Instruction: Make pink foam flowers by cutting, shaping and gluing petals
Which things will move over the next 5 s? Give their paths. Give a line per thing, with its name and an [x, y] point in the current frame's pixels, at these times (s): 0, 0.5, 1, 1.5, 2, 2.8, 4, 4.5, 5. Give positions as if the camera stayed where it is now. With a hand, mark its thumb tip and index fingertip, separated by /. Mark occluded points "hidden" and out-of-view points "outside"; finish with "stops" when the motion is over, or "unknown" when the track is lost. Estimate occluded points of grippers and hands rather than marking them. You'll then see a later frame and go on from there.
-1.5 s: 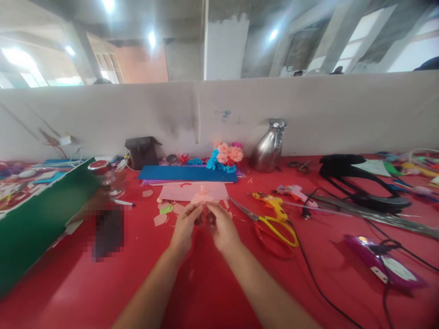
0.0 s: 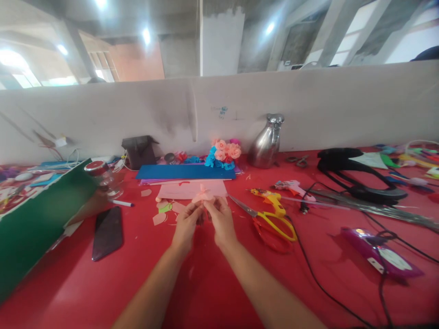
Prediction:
pink foam flower on a stem: [202, 196] [198, 194] [197, 198] [201, 202] [201, 200] [192, 196] [190, 199] [181, 191] [190, 203]
left hand: [205, 205]/[208, 206] [201, 204]/[202, 206] [202, 206]/[203, 205] [203, 207]/[205, 204] [202, 208]/[204, 201] [197, 204]/[198, 200] [191, 202]/[194, 199] [187, 199]/[190, 198] [194, 207]/[195, 207]
right hand: [206, 201]/[209, 203] [203, 202]/[209, 195] [210, 199]/[210, 200] [219, 192]/[209, 201] [213, 197]/[211, 203] [219, 196]/[216, 200] [226, 189]/[223, 202] unknown

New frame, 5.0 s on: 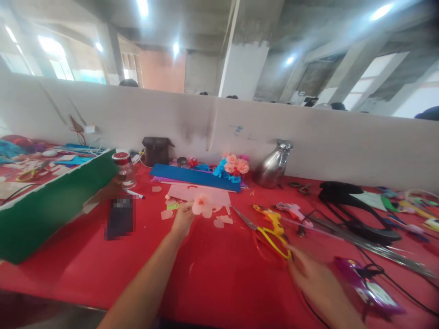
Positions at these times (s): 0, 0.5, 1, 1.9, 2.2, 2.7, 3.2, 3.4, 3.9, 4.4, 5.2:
pink foam flower on a stem: [202, 205] [204, 205] [204, 203] [212, 215] [214, 216] [215, 216] [215, 211] [214, 210] [210, 207] [207, 204] [203, 203]
large yellow and red scissors: [261, 231] [260, 230] [287, 222] [241, 247] [240, 246] [240, 247] [242, 247] [242, 246] [241, 249] [240, 252] [238, 258]
left hand: [205, 208]/[205, 209] [203, 207]/[205, 206] [207, 208]/[207, 207] [210, 216]/[211, 217] [210, 218]/[213, 219] [212, 219]/[213, 220] [214, 217]/[215, 216] [214, 216]/[216, 214] [212, 213]/[214, 210] [211, 211]/[211, 206] [207, 210]/[203, 201]
right hand: [290, 258]/[278, 245] [277, 249]/[264, 226] [278, 228]/[277, 215] [252, 255]/[229, 240] [248, 251]/[229, 238] [244, 247]/[232, 244] [244, 244]/[233, 249] [245, 245]/[237, 254] [244, 249]/[234, 254] [242, 254]/[235, 265] [239, 258]/[230, 262]

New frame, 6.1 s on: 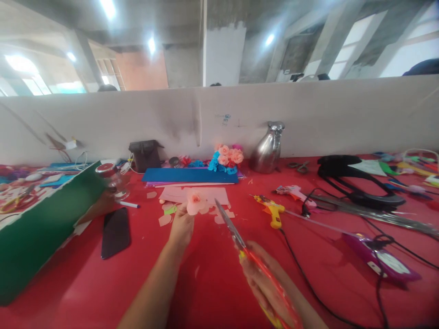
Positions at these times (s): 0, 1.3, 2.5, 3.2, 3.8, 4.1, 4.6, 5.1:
pink foam flower on a stem: [196, 203] [200, 205] [198, 197] [206, 198] [204, 200] [204, 204] [205, 206] [200, 202]
large yellow and red scissors: [247, 255] [256, 226] stops
left hand: [202, 208]/[200, 202] [204, 211]/[205, 207] [206, 206]/[206, 208] [212, 209]/[213, 210] [204, 206]/[206, 203] [206, 209]/[207, 204] [206, 211]/[208, 203] [194, 206]/[199, 203]
right hand: [241, 254]/[233, 246] [288, 231]/[287, 231] [208, 205]/[204, 203] [208, 205]/[204, 202] [206, 206]/[202, 202] [207, 209]/[203, 205] [208, 211]/[203, 205] [214, 204]/[212, 208]

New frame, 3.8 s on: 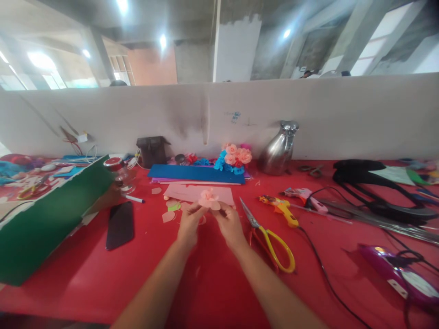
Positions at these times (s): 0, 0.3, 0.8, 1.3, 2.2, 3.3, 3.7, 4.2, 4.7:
pink foam flower on a stem: [209, 199] [209, 203] [209, 206] [205, 201] [209, 203] [212, 210] [214, 214] [206, 207] [201, 202]
left hand: [209, 206]/[211, 202] [210, 209]/[212, 204] [210, 211]/[213, 203] [198, 205]/[203, 202] [199, 205]/[202, 203] [215, 214]/[217, 206] [218, 217]/[221, 209] [212, 213]/[211, 208] [210, 208]/[207, 202]
right hand: [211, 205]/[206, 202] [211, 209]/[207, 204] [213, 211]/[208, 205] [219, 204]/[217, 208] [212, 211]/[216, 208] [229, 199]/[222, 199] [223, 204]/[221, 206] [227, 198]/[224, 202] [207, 213]/[200, 213]

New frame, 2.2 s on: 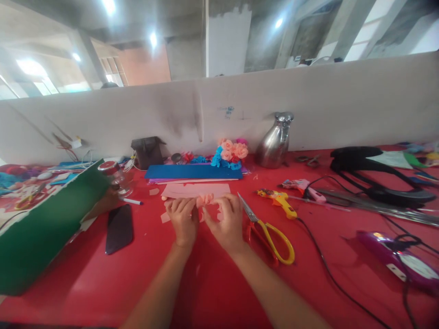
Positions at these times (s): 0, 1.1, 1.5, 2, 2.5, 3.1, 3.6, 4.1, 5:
pink foam flower on a stem: [205, 200] [209, 207] [211, 211] [203, 205] [197, 200] [187, 195] [177, 190] [180, 191] [192, 189]
left hand: [196, 203]/[199, 201] [212, 211]/[214, 203] [215, 214]/[218, 205] [209, 210]/[208, 205] [206, 205]/[204, 199] [196, 198]/[197, 199] [185, 192]/[187, 196] [190, 195]/[191, 196] [200, 198]/[202, 202]
right hand: [208, 208]/[212, 205] [225, 195]/[218, 196] [219, 201]/[217, 203] [223, 194]/[220, 198] [204, 211]/[197, 211] [205, 209]/[201, 211] [223, 194]/[220, 196] [211, 206]/[208, 202] [217, 196]/[216, 204]

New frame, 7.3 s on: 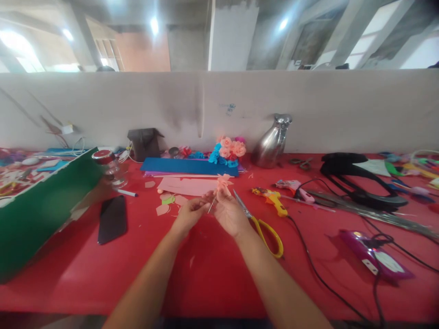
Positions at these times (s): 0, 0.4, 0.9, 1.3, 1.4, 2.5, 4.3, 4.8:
pink foam flower on a stem: [224, 185] [224, 184] [224, 185] [221, 186] [221, 186] [221, 186] [249, 122] [241, 128]
left hand: [211, 204]/[210, 208] [199, 194]/[200, 200] [200, 195]/[202, 197] [202, 198]/[204, 194] [197, 194]/[198, 194] [210, 203]/[204, 210] unknown
right hand: [218, 191]/[217, 192] [220, 190]/[218, 192] [218, 190]/[217, 192] [216, 192]/[216, 194] [216, 192]/[215, 194] [215, 192]/[212, 194] [245, 125]/[244, 129] unknown

